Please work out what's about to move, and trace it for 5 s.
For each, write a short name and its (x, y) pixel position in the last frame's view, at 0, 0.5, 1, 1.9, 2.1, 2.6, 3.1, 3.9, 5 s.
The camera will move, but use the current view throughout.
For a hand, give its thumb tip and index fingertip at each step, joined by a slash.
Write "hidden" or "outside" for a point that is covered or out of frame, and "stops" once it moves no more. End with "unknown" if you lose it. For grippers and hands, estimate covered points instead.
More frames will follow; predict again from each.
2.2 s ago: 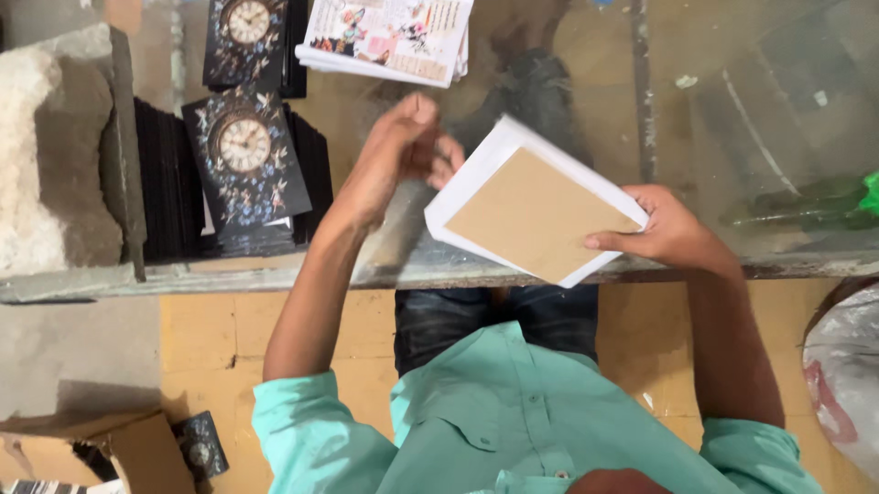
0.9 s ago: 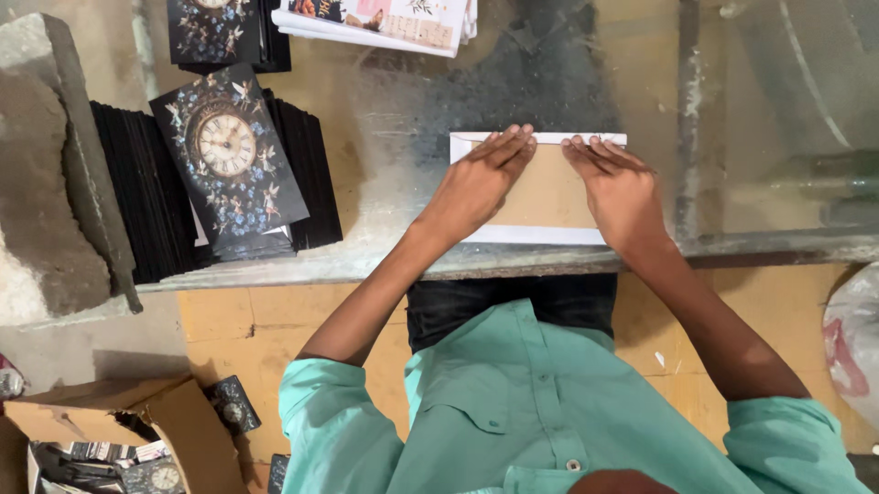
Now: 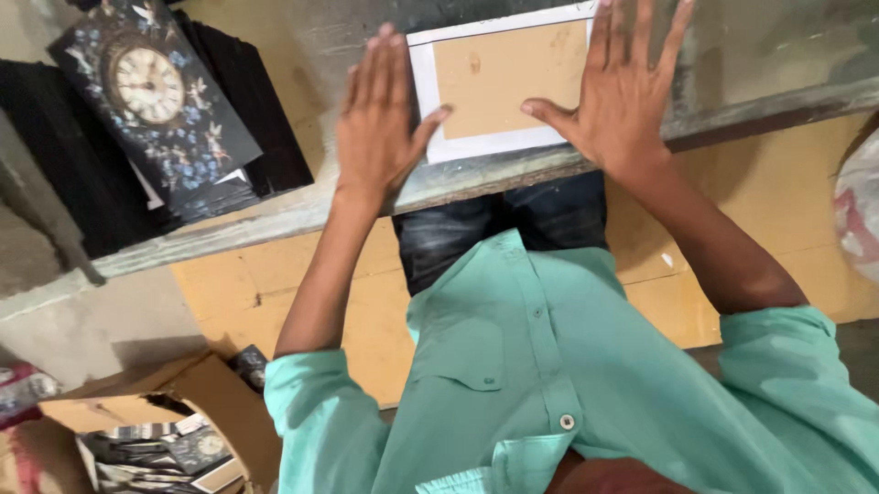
cardboard panel with floral printed paper cover: (505, 80) (508, 115) (495, 83) (525, 46) (505, 70) (512, 63) (543, 43) (530, 89) (526, 91)
left hand: (457, 115)/(403, 45) (517, 37)/(481, 42) (432, 102)/outside (469, 28)/outside (470, 50)/(481, 23) (406, 63)/(422, 46) (492, 57)/(484, 83) outside/(500, 16) (501, 10)/outside
right hand: (519, 114)/(614, 10) (459, 166)/(566, 44) (567, 111)/(564, 80) (570, 18)/outside (563, 44)/(549, 32) (557, 75)/outside (560, 80)/outside outside/(581, 9) outside

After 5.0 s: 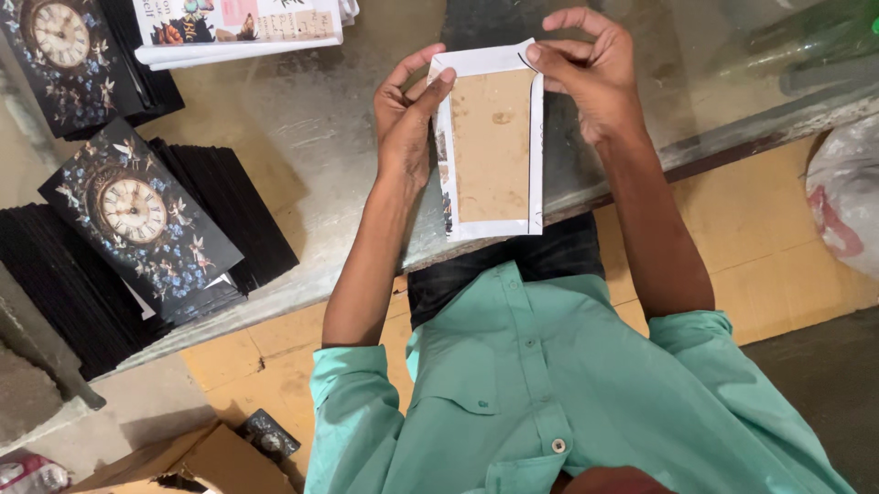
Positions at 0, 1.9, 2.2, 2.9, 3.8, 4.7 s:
cardboard panel with floral printed paper cover: (490, 143) (487, 161) (481, 152) (479, 158) (542, 112) (510, 139)
left hand: (453, 74)/(443, 47) (477, 77)/(488, 60) (491, 65)/(506, 37) (503, 18)/outside (474, 179)/(482, 143) (444, 96)/(471, 115)
right hand: (529, 50)/(543, 28) (481, 185)/(537, 80) (472, 172)/(539, 68) (469, 215)/(543, 87) (580, 111)/(606, 60) (574, 92)/(559, 91)

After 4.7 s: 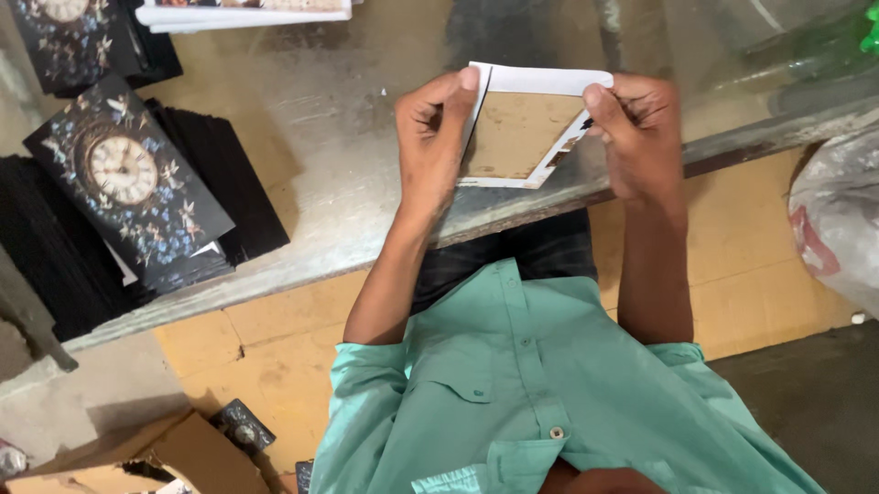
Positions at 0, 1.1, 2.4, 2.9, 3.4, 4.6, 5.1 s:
cardboard panel with floral printed paper cover: (525, 130) (511, 165) (484, 170) (476, 159) (471, 179) (144, 196) (144, 196)
cardboard panel with floral printed paper cover: (244, 5) (244, 5) (244, 5) hidden hidden hidden (223, 26)
left hand: (468, 78)/(489, 102) (476, 90)/(503, 104) (455, 148)/(474, 112) (493, 58)/(497, 33) (537, 59)/(547, 30) (273, 148)/(207, 113) outside
right hand: (589, 92)/(573, 91) (552, 99)/(546, 102) (488, 178)/(479, 89) (477, 165)/(491, 99) (471, 176)/(564, 88) (479, 187)/(526, 128) (485, 184)/(512, 142)

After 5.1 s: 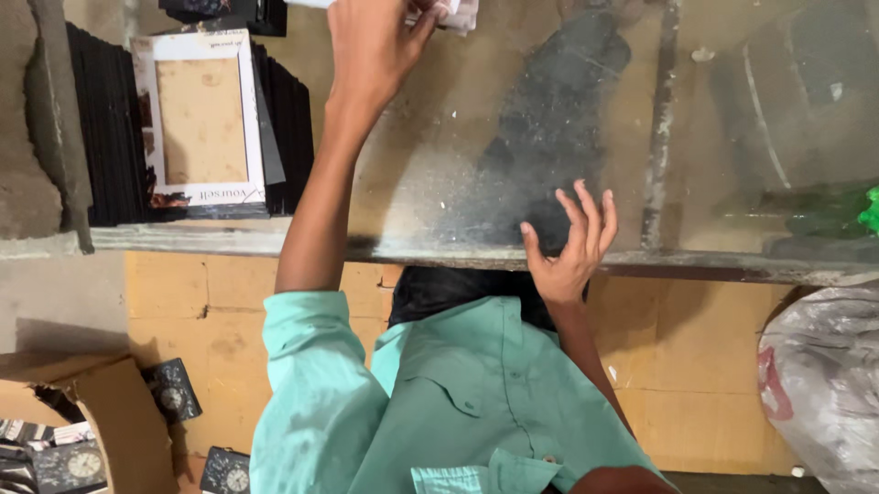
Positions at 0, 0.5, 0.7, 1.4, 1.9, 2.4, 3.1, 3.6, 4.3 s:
cardboard panel with floral printed paper cover: (442, 10) (543, 129) (544, 134) (535, 139) (531, 141) (531, 138) (505, 135) (338, 165) (399, 189)
floral printed cover sheet with butterflies: hidden hidden hidden hidden hidden hidden (564, 155) (542, 119) hidden
left hand: (446, 10)/(435, 3) (575, 212)/(601, 183) (566, 212)/(603, 192) (587, 207)/(601, 186) (587, 212)/(605, 192) (611, 201)/(607, 185) (479, 148)/(485, 144) (217, 206)/(249, 199) (261, 200)/(284, 181)
right hand: (525, 222)/(561, 193) (611, 187)/(614, 157) (614, 189)/(613, 161) (633, 193)/(619, 195) (619, 198)/(619, 197) (613, 198)/(610, 200) (622, 187)/(612, 184) (644, 173)/(620, 138) (486, 210)/(460, 181)

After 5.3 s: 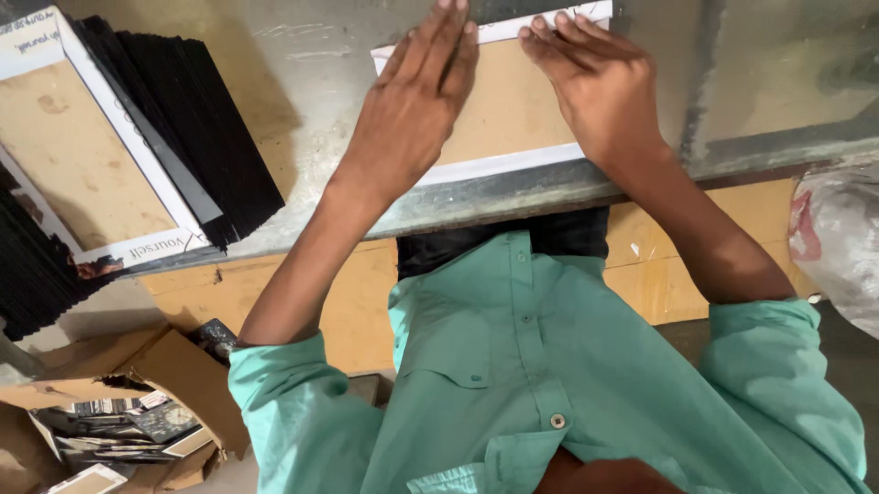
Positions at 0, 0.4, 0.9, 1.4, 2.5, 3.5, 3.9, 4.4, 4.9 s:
cardboard panel with floral printed paper cover: (501, 96) (502, 99) (508, 87) (530, 133) (551, 105) (542, 95) (614, 36) (615, 67) (578, 71)
left hand: (440, 90)/(466, 27) (428, 110)/(440, 60) (472, 23)/outside (466, 130)/(480, 121) (479, 97)/(519, 39) (510, 41)/(485, 51) (528, 89)/(554, 46) (550, 95)/(562, 52) outside
right hand: (552, 58)/(535, 37) (503, 129)/(549, 25) (474, 140)/outside (562, 178)/(564, 134) (603, 75)/(599, 48) (528, 152)/(626, 72) (587, 71)/outside (683, 31)/(674, 3) outside

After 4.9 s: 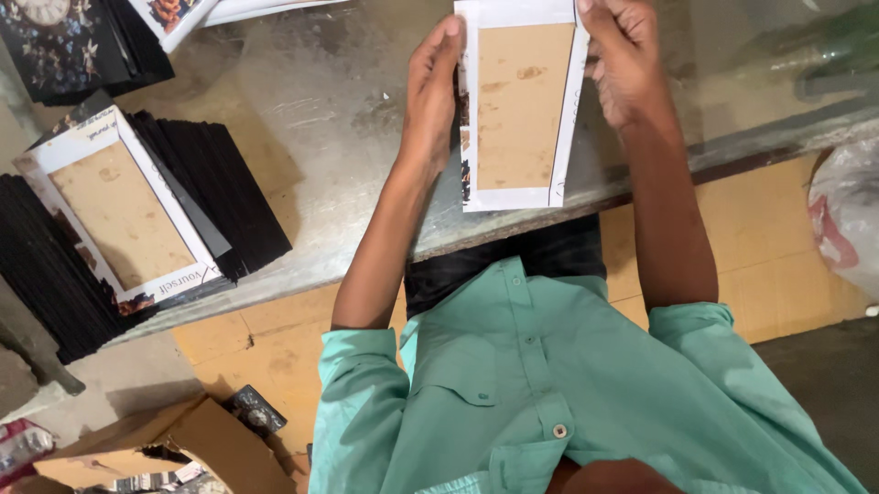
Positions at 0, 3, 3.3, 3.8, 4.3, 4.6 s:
cardboard panel with floral printed paper cover: (521, 104) (499, 138) (576, 73) (552, 154) (535, 155) (529, 155)
right hand: (590, 3)/(575, 25) (487, 188)/(595, 87) (616, 146)/(706, 111) (658, 88)/(610, 108) (625, 77)/(606, 125) (613, 86)/(593, 115)

